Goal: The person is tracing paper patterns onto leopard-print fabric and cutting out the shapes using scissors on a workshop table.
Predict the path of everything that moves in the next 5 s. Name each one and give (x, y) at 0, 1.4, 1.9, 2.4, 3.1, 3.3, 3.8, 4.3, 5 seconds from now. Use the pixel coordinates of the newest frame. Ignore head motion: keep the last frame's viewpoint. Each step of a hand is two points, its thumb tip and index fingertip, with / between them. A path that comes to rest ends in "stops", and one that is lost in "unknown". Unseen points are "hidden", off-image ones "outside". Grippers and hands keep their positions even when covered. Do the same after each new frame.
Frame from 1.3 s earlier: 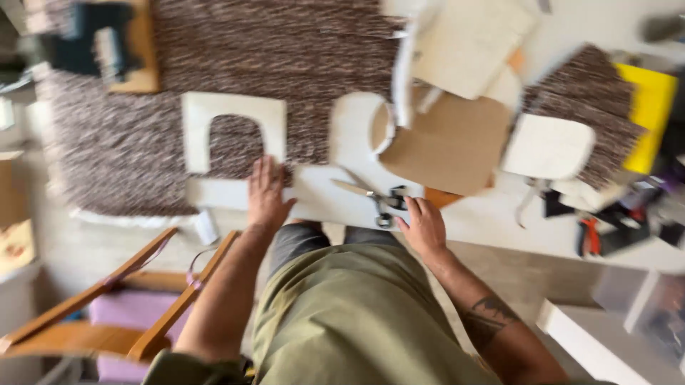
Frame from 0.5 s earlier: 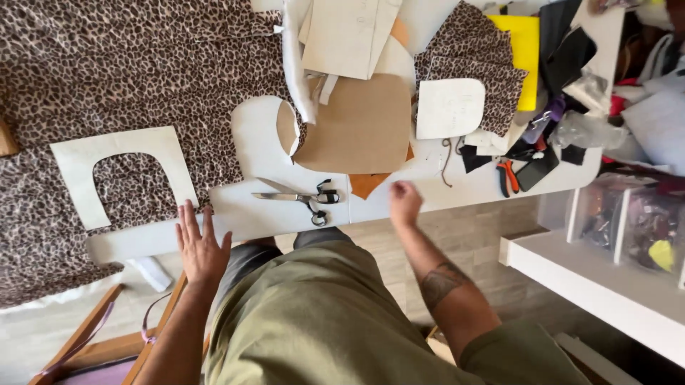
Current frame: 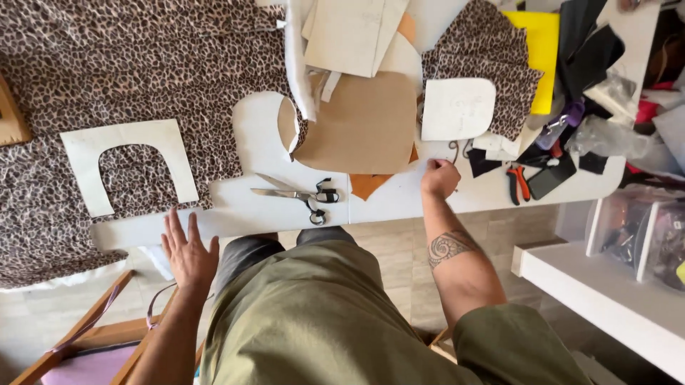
white U-shaped paper pattern: (124, 137) (109, 142) (109, 141) (118, 141) (101, 147) (102, 147) (128, 138) (120, 140) (115, 143)
large leopard-print fabric: (123, 86) (127, 80) (119, 80) (124, 84) (120, 85) (120, 85) (121, 88) (110, 93) (86, 98)
left hand: (218, 236)/(194, 214) (118, 211)/(123, 216) (118, 203)/(122, 215) (122, 206)/(126, 214) (123, 206)/(127, 212) (123, 206)/(126, 213) (123, 206)/(125, 211) (114, 206)/(117, 216) (87, 209)/(92, 218)
right hand: (430, 161)/(432, 161) (72, 188)/(75, 186) (68, 187)/(76, 185) (69, 183)/(78, 181) (57, 155)/(64, 157) (56, 156)/(64, 158) (82, 181)/(94, 181) (74, 190)/(86, 187) (77, 187)/(85, 184)

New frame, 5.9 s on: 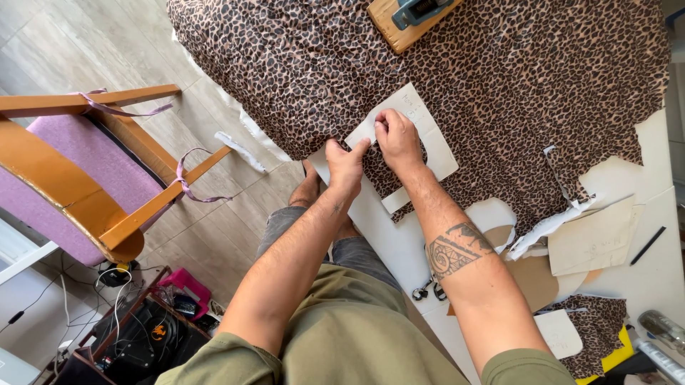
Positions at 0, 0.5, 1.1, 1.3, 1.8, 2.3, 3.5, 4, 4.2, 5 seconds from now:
white U-shaped paper pattern: (428, 128) (428, 127) (419, 114) (424, 121) (429, 128) (438, 139) (430, 123) stops
large leopard-print fabric: (455, 83) (454, 84) (451, 90) (447, 103) (455, 119) (475, 139) (458, 123) stops
left hand: (371, 138)/(353, 138) (368, 141)/(349, 144) (372, 148)/(342, 141) (377, 171)/(351, 160) (397, 193)/(378, 189) (398, 194)/(376, 193) (403, 190)/(388, 190) (409, 196)/(393, 197) (409, 197)/(393, 200) (414, 196)/(399, 197)
right hand: (379, 121)/(377, 120) (378, 127)/(377, 125) (434, 140)/(428, 136) (467, 231)/(466, 226) (457, 326)/(460, 325) (507, 352)/(509, 349) (519, 312)/(514, 314) (459, 200)/(457, 202) (445, 183)/(447, 185) (436, 177)/(439, 180)

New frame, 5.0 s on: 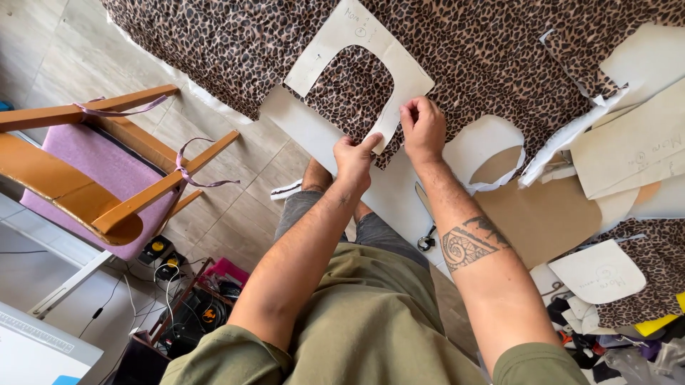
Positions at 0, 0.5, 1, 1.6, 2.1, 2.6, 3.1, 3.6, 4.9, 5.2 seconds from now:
large leopard-print fabric: (417, 37) (423, 36) (424, 38) (424, 40) (424, 36) (422, 30) (396, 22) (455, 51) outside outside
left hand: (382, 133)/(369, 139) (383, 135)/(369, 140) (384, 140)/(371, 138) (387, 138)/(378, 136) (384, 137)/(380, 135) (382, 142)/(379, 138) (375, 151)/(366, 147) (369, 148)/(361, 151) (321, 106)/(321, 107) (314, 106)/(323, 106)
right hand: (402, 106)/(407, 108) (396, 107)/(403, 110) (394, 107)/(401, 109) (405, 104)/(400, 103) (407, 111)/(400, 105) (406, 114)/(400, 110) (438, 259)/(437, 257) (533, 308)/(537, 306) (438, 120)/(434, 123) (415, 27)/(414, 34)

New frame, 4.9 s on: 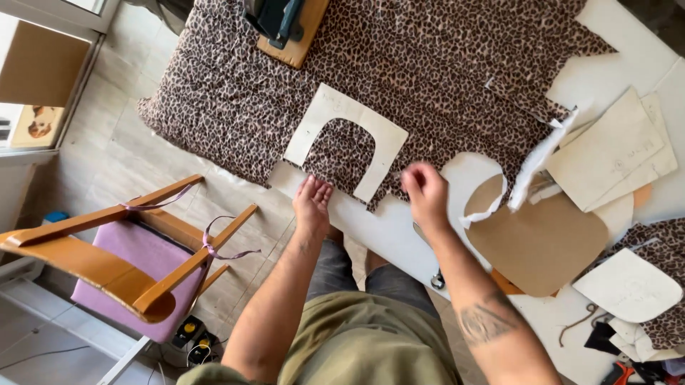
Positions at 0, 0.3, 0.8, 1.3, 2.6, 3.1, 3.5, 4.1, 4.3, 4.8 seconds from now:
black-handled scissors: (438, 276) (438, 276) (438, 276) (438, 276) (438, 276) (438, 276) (438, 276) (438, 276) (443, 260) (440, 273)
large leopard-print fabric: (369, 70) (352, 68) (342, 69) (354, 75) (349, 71) (348, 73) (346, 72) (359, 90) stops
left hand: (312, 176)/(313, 176) (307, 177)/(314, 176) (314, 153)/(331, 145) (299, 166)/(319, 159) (270, 183)/(298, 172) (261, 180)/(292, 169) (270, 164)/(308, 153) (352, 186)/(350, 193) (376, 208)/(367, 204) (368, 220)/(364, 213)
right hand: (408, 171)/(406, 174) (374, 105)/(375, 110) (373, 107)/(373, 111) (366, 109)/(369, 111) (343, 108)/(361, 122) (345, 115)/(364, 121) (347, 118)/(362, 123) (434, 286)/(449, 271) (437, 287)/(456, 264) (438, 302)/(449, 279)

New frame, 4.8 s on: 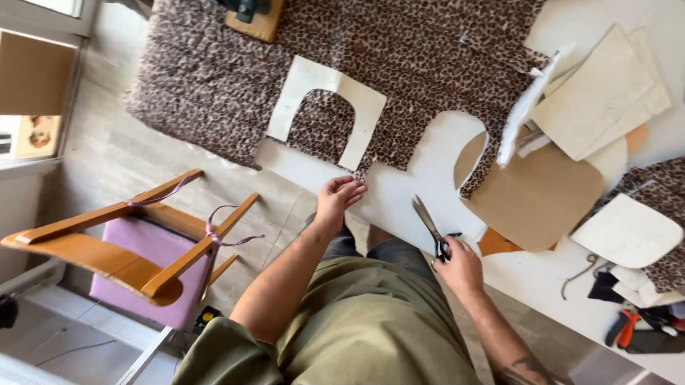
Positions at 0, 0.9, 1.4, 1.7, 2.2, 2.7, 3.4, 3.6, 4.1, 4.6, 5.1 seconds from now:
black-handled scissors: (436, 233) (342, 231) (347, 195) (348, 197) (346, 196) (355, 181) (357, 174) (360, 162) (364, 153) (372, 134) (376, 123)
left hand: (355, 183)/(352, 178) (352, 156)/(339, 155) (356, 165)/(342, 173) (355, 165)/(345, 173) (355, 167)/(345, 174) (351, 164)/(342, 169) (349, 166)/(340, 169) (347, 166)/(339, 169) (347, 166)/(342, 169) (348, 165)/(343, 167) (348, 162)/(344, 164)
right hand: (435, 262)/(444, 238) (325, 253)/(331, 247) (328, 203)/(329, 208) (330, 205)/(333, 208) (329, 208)/(333, 212) (336, 195)/(336, 201) (337, 189)/(339, 194) (342, 174)/(343, 184) (345, 169)/(346, 180) (354, 147)/(357, 160) (356, 138)/(359, 153)

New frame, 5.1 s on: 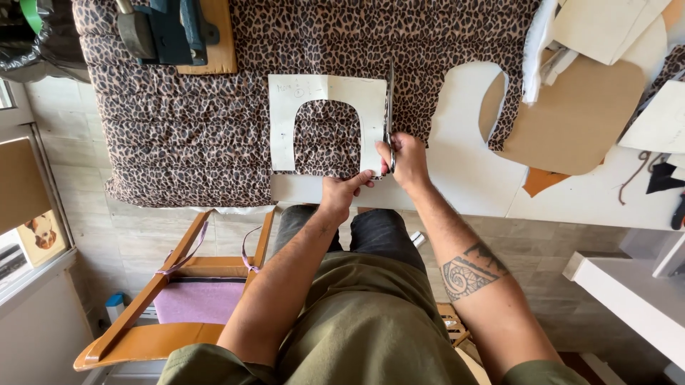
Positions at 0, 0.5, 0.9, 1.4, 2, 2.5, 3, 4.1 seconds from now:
black-handled scissors: (390, 120) (389, 113) (390, 109) (393, 95) (404, 102) (424, 88) (416, 69) (406, 69)
left hand: (372, 169)/(368, 172) (369, 169)/(366, 172) (371, 165)/(367, 171) (370, 169)/(365, 174) (367, 169)/(363, 174) (361, 163)/(350, 145) (324, 138)/(289, 100) (315, 136)/(285, 103)
right hand: (373, 142)/(381, 156) (376, 138)/(381, 149) (375, 137)/(381, 148) (381, 124)/(387, 136) (409, 129)/(411, 124) (448, 113)/(455, 109) (436, 89)/(443, 78) (425, 83)/(428, 76)

